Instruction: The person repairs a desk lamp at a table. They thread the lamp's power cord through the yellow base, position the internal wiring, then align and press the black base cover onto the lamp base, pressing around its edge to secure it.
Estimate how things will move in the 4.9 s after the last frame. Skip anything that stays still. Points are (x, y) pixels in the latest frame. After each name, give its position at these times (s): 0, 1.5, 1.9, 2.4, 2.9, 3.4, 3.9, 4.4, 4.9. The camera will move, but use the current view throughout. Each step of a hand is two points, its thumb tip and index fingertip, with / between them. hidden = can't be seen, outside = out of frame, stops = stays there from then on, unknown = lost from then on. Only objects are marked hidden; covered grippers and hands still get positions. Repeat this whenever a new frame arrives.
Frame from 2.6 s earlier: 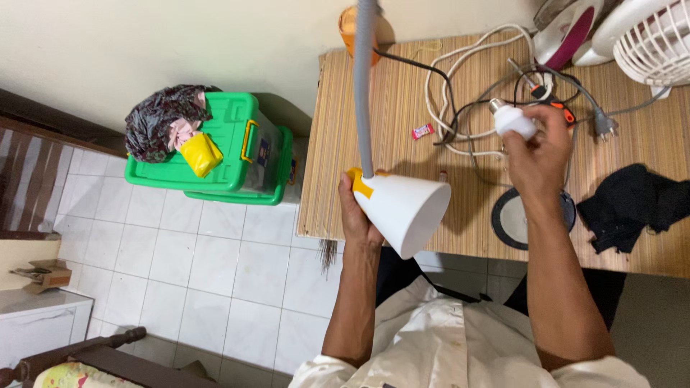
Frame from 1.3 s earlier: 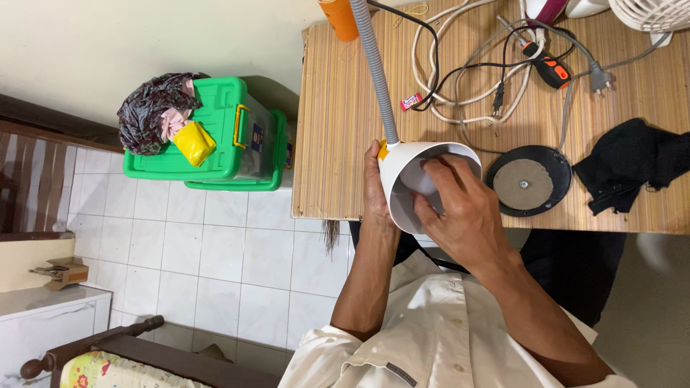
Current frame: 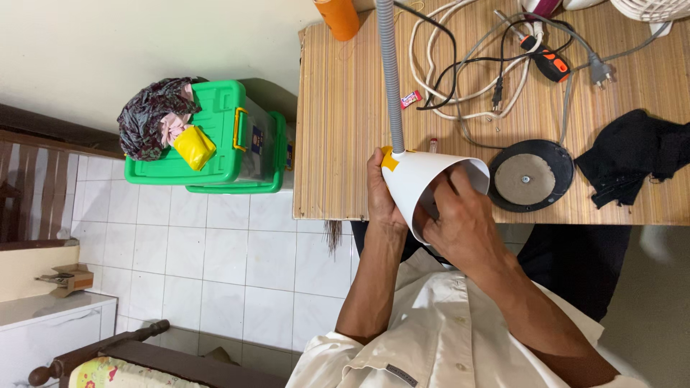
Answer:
yellow and white gooseneck desk lamp: (390, 75) (369, 85) (373, 83) (381, 83) (383, 82) (393, 80) (403, 76) (410, 68) (415, 81)
left hand: (374, 145)/(404, 145) (352, 153)/(374, 152) (354, 156)/(375, 155) (355, 156)/(380, 152) (357, 157)/(378, 156) (359, 156)/(380, 154) (359, 154)/(376, 156) (356, 152)/(371, 152) (278, 147)/(249, 125)
right hand: (420, 204)/(431, 174) (400, 202)/(404, 177) (402, 201)/(402, 178) (405, 208)/(389, 181) (403, 199)/(403, 175) (395, 195)/(404, 172) (402, 200)/(412, 173) (405, 196)/(413, 174) (550, 129)/(581, 116)

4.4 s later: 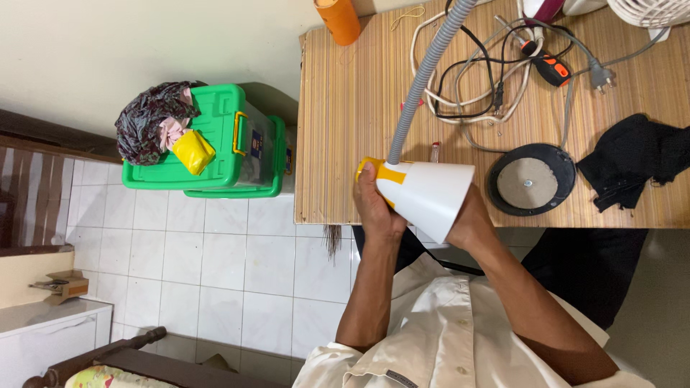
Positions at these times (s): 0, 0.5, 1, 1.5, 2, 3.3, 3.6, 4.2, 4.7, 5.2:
yellow and white gooseneck desk lamp: (420, 81) (432, 95) (422, 143) (384, 112) (372, 110) (413, 98) (422, 92) (400, 66) (390, 58) (393, 38)
black lamp power cord: (477, 110) (477, 110) (477, 110) (477, 110) (477, 110) (463, 121) (485, 111) (497, 84) (494, 97) (516, 78)
left hand: (365, 163)/(380, 164) (293, 161)/(263, 138) (330, 143)/(279, 107) (443, 182)/(432, 160) (441, 153)/(448, 162) (420, 156)/(428, 157) (424, 142)/(435, 144) (368, 121)/(437, 86) (362, 105)/(442, 67) (383, 82)/(468, 47)
right hand: (414, 207)/(421, 185) (570, 145)/(603, 133) (448, 149)/(447, 123) (398, 131)/(404, 129) (373, 125)/(384, 125) (485, 150)/(468, 154) (511, 153)/(488, 137) (513, 128)/(514, 127) (526, 98)/(527, 98) (535, 92)/(546, 90)

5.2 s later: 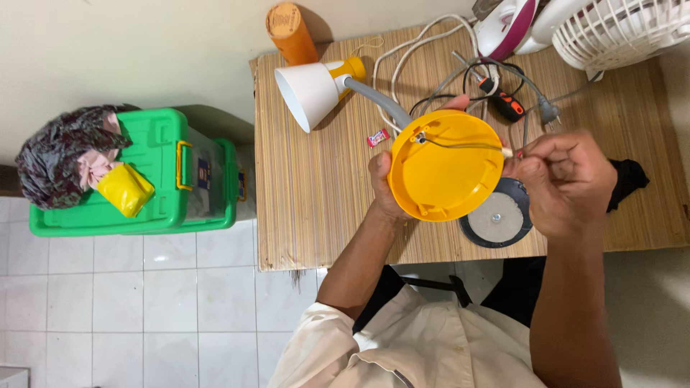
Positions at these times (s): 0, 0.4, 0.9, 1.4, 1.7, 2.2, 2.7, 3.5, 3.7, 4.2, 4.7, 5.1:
yellow and white gooseneck desk lamp: (384, 102) (361, 91) (362, 82) (359, 114) (361, 106) (352, 87) (352, 74) (342, 76) stops
black lamp power cord: (520, 156) (495, 155) (494, 148) (476, 166) (470, 153) (441, 150) (429, 136) (433, 140) (440, 139) (440, 141) (438, 131) (433, 125)
left hand: (380, 154)/(459, 111) (387, 142)/(446, 98) (384, 131)/(447, 89) (390, 154)/(431, 104) (387, 140)/(428, 93) (390, 123)/(424, 82) (389, 111)/(419, 72) (384, 114)/(415, 77) (381, 115)/(414, 77) (383, 115)/(415, 78) (385, 116)/(414, 81) (389, 116)/(411, 85)
right hand: (525, 158)/(535, 155) (487, 159)/(497, 149) (486, 153)/(491, 138) (466, 176)/(471, 163) (464, 163)/(465, 156) (439, 160)/(443, 152) (427, 147)/(433, 128) (427, 141)/(434, 128) (440, 141)/(444, 127) (443, 141)/(442, 131) (450, 133)/(449, 122) (452, 122)/(440, 116)

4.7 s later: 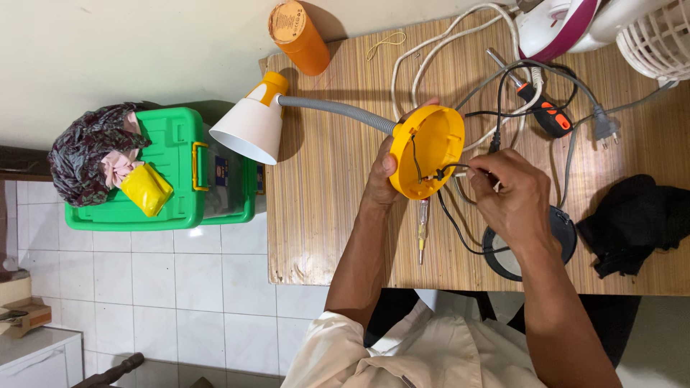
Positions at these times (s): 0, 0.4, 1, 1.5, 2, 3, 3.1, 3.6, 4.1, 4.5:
black lamp power cord: (458, 165) (453, 161) (450, 167) (452, 190) (455, 181) (436, 187) (437, 187) (434, 190) (436, 190) (440, 194)
left hand: (391, 161)/(432, 105) (397, 159)/(429, 110) (399, 153)/(424, 115) (388, 176)/(421, 132) (376, 168)/(412, 141) (407, 196)/(420, 153) (407, 196)/(421, 153) (405, 197)/(421, 157) (402, 197)/(417, 157) (402, 197)/(416, 154)
right hand: (473, 171)/(472, 158) (475, 162)/(461, 155) (461, 171)/(454, 159) (452, 185)/(448, 173) (444, 188)/(445, 170) (437, 198)/(432, 175) (441, 194)/(433, 176) (436, 203)/(433, 181) (436, 203)/(431, 181) (444, 205)/(431, 181)

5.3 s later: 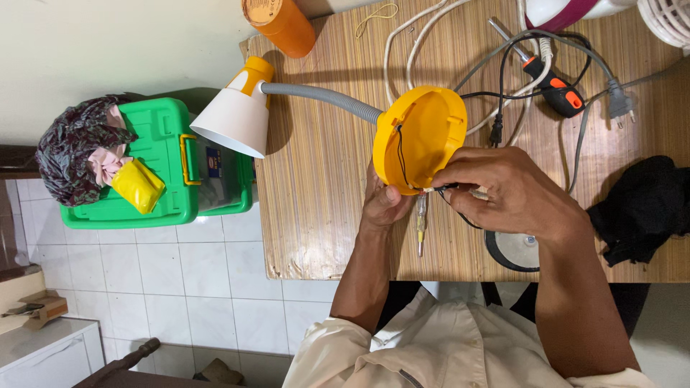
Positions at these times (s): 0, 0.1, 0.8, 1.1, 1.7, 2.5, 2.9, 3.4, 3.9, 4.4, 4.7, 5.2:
yellow and white gooseneck desk lamp: (327, 96) (327, 96) (326, 94) (320, 92) (313, 90) (314, 90) (316, 88) (316, 88) (318, 88) (307, 93) stops
black lamp power cord: (446, 191) (445, 190) (443, 192) (438, 190) (426, 185) (423, 187) (427, 187) (422, 184) (430, 188) (419, 173) stops
left hand: (394, 191)/(410, 138) (395, 190)/(412, 138) (405, 197)/(409, 140) (411, 204)/(408, 149) (414, 200)/(405, 151) (414, 196)/(410, 163) (418, 187)/(419, 168) (421, 190)/(420, 176) (425, 182)/(404, 147) (403, 193)/(364, 157) (400, 197)/(366, 159) (397, 205)/(360, 156)
right hand: (452, 196)/(434, 180) (449, 195)/(433, 178) (441, 191)/(432, 173) (438, 186)/(433, 169) (427, 188)/(423, 172) (429, 188)/(416, 171) (429, 183)/(418, 166) (416, 179)/(408, 161) (418, 173)/(417, 156) (409, 185)/(402, 168) (409, 191)/(401, 171) (415, 193)/(406, 177)

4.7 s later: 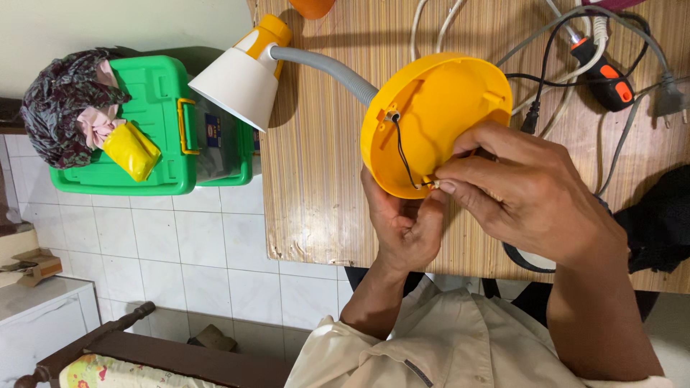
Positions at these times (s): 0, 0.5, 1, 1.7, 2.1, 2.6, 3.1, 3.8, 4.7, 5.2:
yellow and white gooseneck desk lamp: (330, 66) (332, 67) (332, 70) (328, 65) (330, 57) (333, 60) (332, 62) (341, 60) (336, 57) (331, 81)
black lamp power cord: (461, 172) (465, 176) (466, 175) (475, 179) (474, 204) (476, 203) (477, 204) (490, 124) (473, 140) (505, 162)
left hand: (431, 194)/(396, 149) (426, 203)/(389, 145) (430, 200)/(372, 153) (448, 198)/(354, 149) (456, 189)/(363, 137) (458, 191)/(368, 142) (459, 192)/(369, 143) (460, 191)/(393, 135) (425, 166)/(412, 136) (412, 188)/(396, 153)
right hand: (448, 192)/(442, 169) (454, 194)/(449, 177) (455, 200)/(445, 184) (460, 187)/(454, 166) (463, 177)/(462, 154) (462, 182)/(463, 158) (463, 175)/(470, 150) (470, 134)/(483, 96) (477, 139)/(482, 124) (501, 210)/(547, 164)

